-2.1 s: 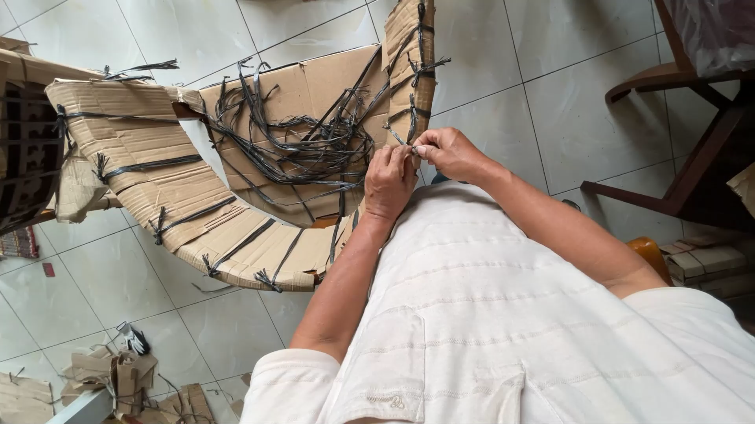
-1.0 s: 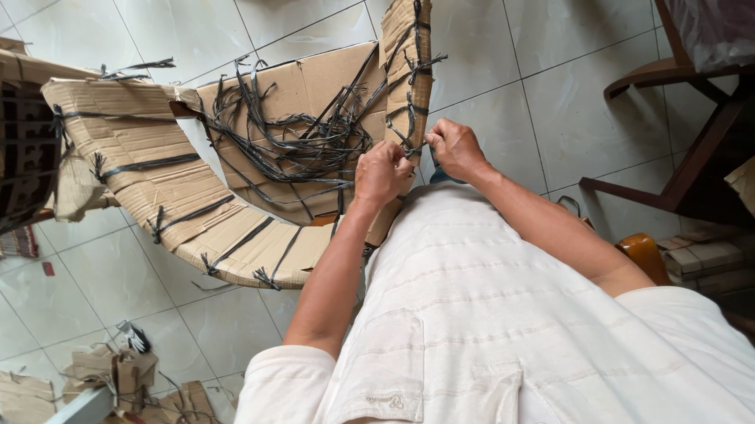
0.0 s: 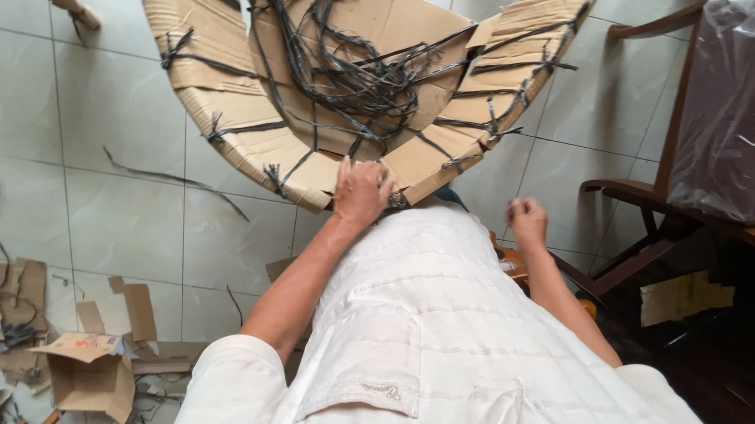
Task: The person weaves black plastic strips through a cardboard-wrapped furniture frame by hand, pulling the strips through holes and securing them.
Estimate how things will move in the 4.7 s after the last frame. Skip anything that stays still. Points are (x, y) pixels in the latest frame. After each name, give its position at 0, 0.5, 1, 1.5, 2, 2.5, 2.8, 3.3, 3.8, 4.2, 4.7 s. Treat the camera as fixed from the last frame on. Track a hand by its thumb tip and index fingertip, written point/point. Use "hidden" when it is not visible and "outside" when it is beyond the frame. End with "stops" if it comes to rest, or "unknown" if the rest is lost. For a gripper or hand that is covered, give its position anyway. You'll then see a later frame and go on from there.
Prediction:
black plastic strip: hidden hidden (329, 124) (329, 136) (332, 127) (399, 150) (437, 152) (448, 166) (463, 183) (410, 188) (473, 214)
left hand: (395, 181)/(389, 173) (328, 150)/(325, 148) (316, 152)/(309, 144) (312, 148)/(305, 138) (330, 147)/(305, 106) (342, 147)/(336, 147) (309, 129)/(307, 143) (310, 116)/(299, 124) (353, 160)/(354, 164) (398, 184)/(395, 185) (385, 159)/(385, 162)
right hand: (515, 201)/(509, 204) (448, 60)/(445, 60) (362, 138)/(362, 139) (339, 139)/(336, 139) (346, 135)/(338, 126) (456, 160)/(460, 147) (538, 174)/(551, 165) (558, 214)/(575, 206) (526, 232)/(549, 222) (417, 198)/(407, 194) (489, 233)/(482, 232)

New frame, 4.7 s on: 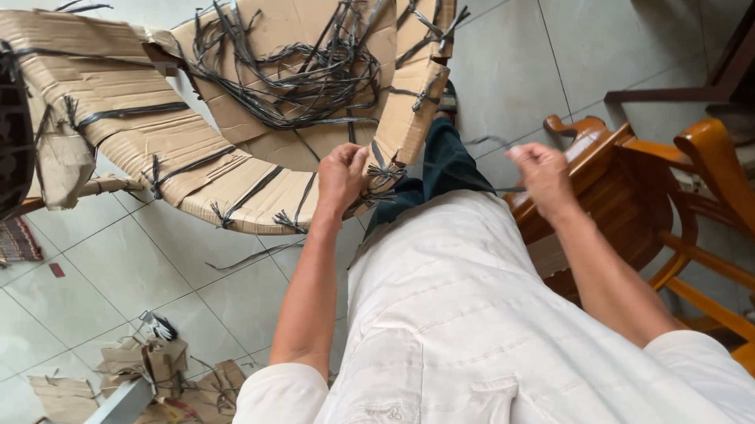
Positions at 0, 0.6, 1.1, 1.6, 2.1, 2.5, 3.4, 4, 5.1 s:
black plastic strip: (484, 141) (374, 142) (376, 112) (350, 101) (342, 133) (419, 128) (415, 130) (423, 123) (415, 131)
left hand: (366, 150)/(370, 152) (371, 114)/(372, 114) (383, 99)/(391, 109) (337, 86)/(344, 88) (335, 92)/(345, 100) (416, 124)/(420, 118) (419, 136)/(416, 142) (411, 118)/(413, 140) (403, 117)/(404, 126)
right hand: (512, 148)/(506, 153) (453, 127)/(453, 130) (430, 139)/(431, 142) (436, 128)/(434, 133) (467, 143)/(463, 153) (428, 145)/(428, 151) (418, 131)/(421, 141) (433, 122)/(435, 130) (427, 134)/(431, 141)

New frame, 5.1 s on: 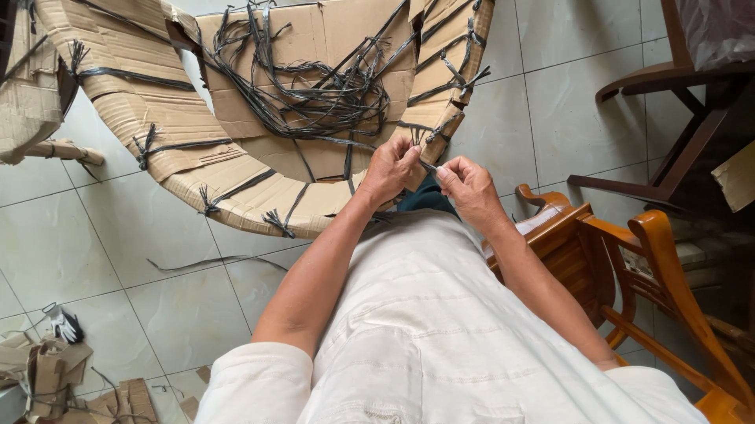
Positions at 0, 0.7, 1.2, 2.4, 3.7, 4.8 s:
right hand: (440, 168)/(441, 176) (448, 162)/(447, 172) (459, 174)/(459, 180) (442, 173)/(450, 152) (438, 159)/(434, 162) (423, 172)/(423, 177)

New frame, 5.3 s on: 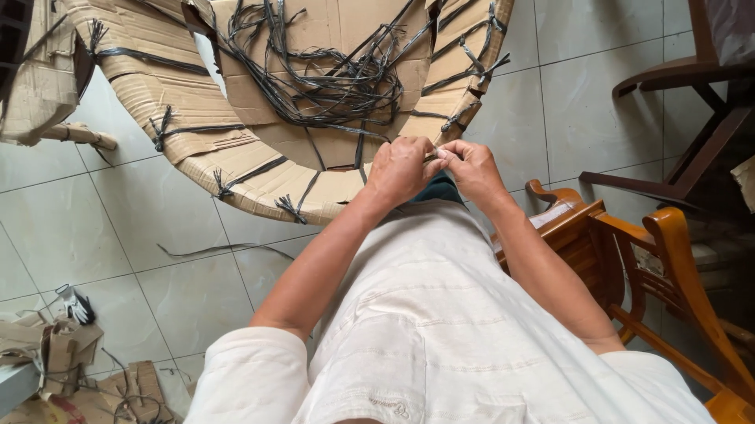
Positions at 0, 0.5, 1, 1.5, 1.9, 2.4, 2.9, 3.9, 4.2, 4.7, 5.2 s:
black plastic strip: (433, 153) (435, 151) (433, 154) (449, 159) (444, 143) (436, 143) (435, 141) (435, 151) stops
left hand: (441, 161)/(430, 151) (435, 159)/(427, 152) (415, 153)/(411, 168) (443, 156)/(444, 153) (444, 156)/(445, 155) (446, 151)/(444, 151) (434, 139)/(432, 127) (432, 154)/(439, 129) (432, 148)/(431, 150) (437, 156)/(434, 153) (431, 155)/(430, 153)
right hand: (440, 151)/(433, 154) (440, 147)/(435, 149) (459, 161)/(455, 169) (473, 159)/(469, 168) (469, 133)/(455, 125) (449, 148)/(442, 145) (442, 145)/(442, 149) (441, 153)/(439, 151) (442, 151)/(439, 153) stops

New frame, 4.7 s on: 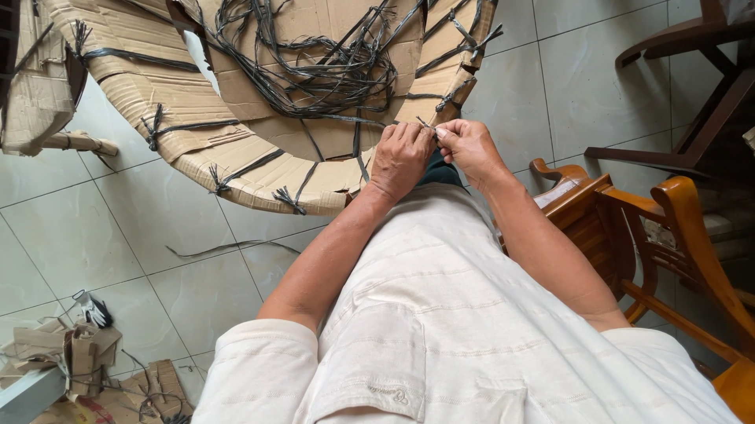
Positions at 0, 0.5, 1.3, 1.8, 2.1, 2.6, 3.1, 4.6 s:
black plastic strip: (429, 128) (432, 132) (413, 129) stops
black plastic strip: hidden hidden hidden hidden hidden (342, 107) (284, 98) (417, 150)
left hand: (432, 137)/(429, 135) (426, 136)/(424, 134) (314, 147)/(316, 146) (264, 151)/(268, 155) (265, 152)/(261, 155) (262, 159)/(258, 156) (272, 160)/(262, 155) (266, 123)/(290, 128)
right hand: (437, 130)/(435, 132) (437, 127)/(439, 132) (507, 166)/(504, 162) (433, 71)/(425, 69) (352, 73)/(351, 72) (346, 112)/(348, 108) (290, 96)/(277, 89) (587, 168)/(568, 178)

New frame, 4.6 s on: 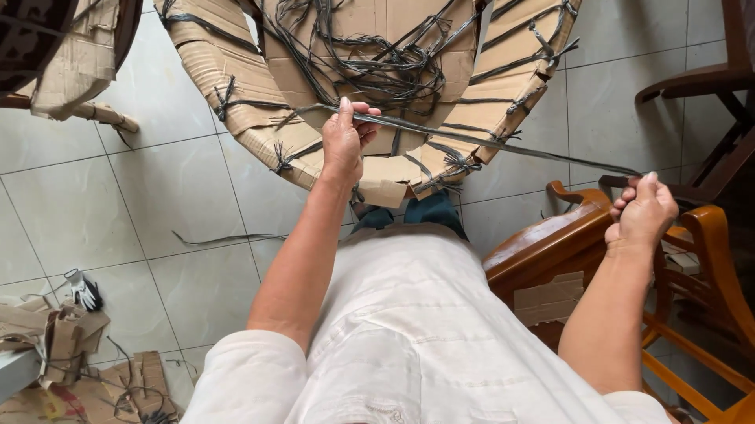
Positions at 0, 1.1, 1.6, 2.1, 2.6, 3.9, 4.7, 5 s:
black plastic strip: (490, 143) (434, 150) (444, 213) (433, 216) (435, 198) (356, 190) (420, 141) (434, 108)
left hand: (344, 100)/(366, 108) (453, 147)/(468, 141) (425, 184)/(423, 184) (405, 205)/(392, 213) (395, 182)/(389, 178) (375, 148)/(367, 154) (419, 124)/(421, 133) (436, 102)/(422, 109)
right hand: (653, 175)/(634, 184) (462, 196)/(479, 160) (470, 208)/(470, 209) (461, 222)/(461, 225) (468, 212)/(467, 214) (387, 234)/(403, 222) (430, 251)/(436, 240) (436, 205)/(438, 197)

